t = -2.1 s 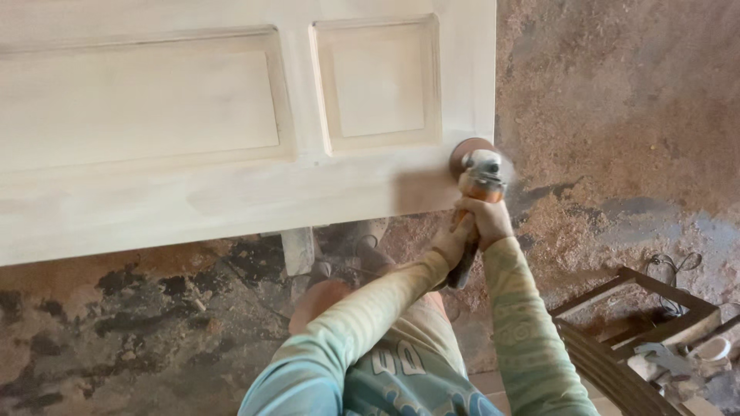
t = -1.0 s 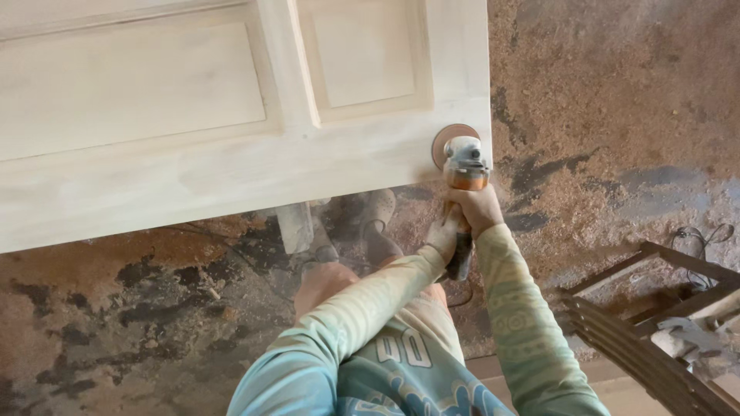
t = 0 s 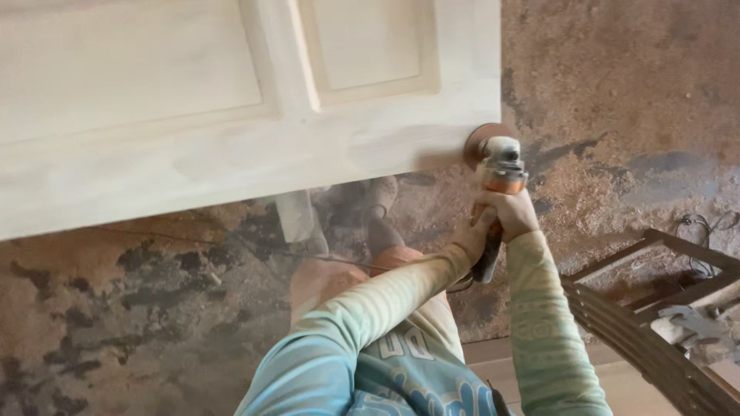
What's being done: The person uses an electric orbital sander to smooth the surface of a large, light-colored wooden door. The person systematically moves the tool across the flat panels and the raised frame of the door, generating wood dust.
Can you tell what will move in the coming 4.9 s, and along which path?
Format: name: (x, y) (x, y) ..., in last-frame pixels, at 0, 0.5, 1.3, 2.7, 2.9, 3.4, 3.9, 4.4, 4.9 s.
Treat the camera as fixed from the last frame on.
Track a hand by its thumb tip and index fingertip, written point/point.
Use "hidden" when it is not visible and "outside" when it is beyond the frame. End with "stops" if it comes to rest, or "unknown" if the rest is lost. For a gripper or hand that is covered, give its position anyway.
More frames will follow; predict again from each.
orange and black electric disc sander: (503, 185) (402, 186) (346, 219) (406, 182) (372, 189) (303, 204) (436, 206) (461, 190) (302, 190)
left hand: (487, 213)/(487, 226) (398, 210)/(417, 217) (348, 240)/(374, 243) (401, 206)/(417, 218) (364, 212)/(376, 209) (313, 230)/(340, 230) (431, 236)/(443, 247) (455, 214)/(461, 228) (312, 214)/(336, 218)
right hand: (479, 194)/(481, 184) (372, 202)/(373, 192) (327, 239)/(341, 230) (379, 197)/(381, 190) (346, 204)/(349, 193) (287, 224)/(297, 217) (417, 224)/(422, 214) (433, 202)/(436, 189) (269, 217)/(272, 198)

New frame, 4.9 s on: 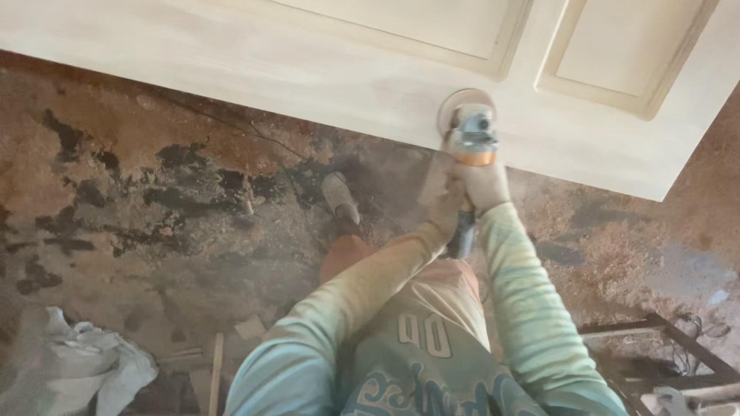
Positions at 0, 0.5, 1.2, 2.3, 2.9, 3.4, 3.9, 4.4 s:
orange and black electric disc sander: (474, 158) (394, 176) (576, 213) (195, 107) (403, 138) (413, 138) (296, 97) (236, 109)
left hand: (460, 185)/(470, 197) (394, 203)/(414, 210) (558, 226)/(542, 245) (196, 140)/(237, 136) (387, 170)/(396, 175) (394, 163)/(413, 175) (286, 125)/(314, 134) (254, 138)/(291, 144)
right hand: (449, 171)/(457, 154) (382, 192)/(393, 186) (551, 210)/(553, 201) (173, 132)/(202, 119) (368, 151)/(377, 144) (391, 146)/(405, 137) (255, 106)/(272, 99) (220, 129)/(235, 121)

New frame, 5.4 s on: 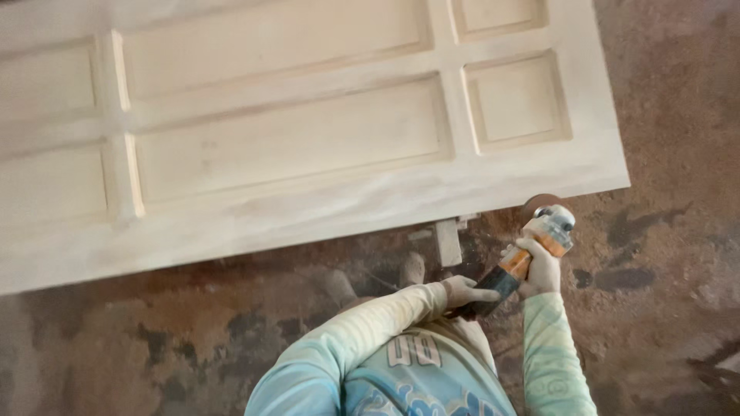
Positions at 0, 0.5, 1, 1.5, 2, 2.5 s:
orange and black electric disc sander: (534, 248) (477, 191) (359, 168) (320, 161) (319, 158) (312, 159)
left hand: (496, 295)/(485, 304) (465, 254)/(458, 263) (373, 219)/(383, 213) (315, 205)/(304, 195) (310, 197)/(290, 176) (316, 196)/(291, 173)
right hand: (523, 241)/(524, 233) (467, 189)/(462, 184) (356, 169)/(347, 165) (355, 188)/(349, 189) (373, 219)/(369, 217) (404, 246)/(402, 242)

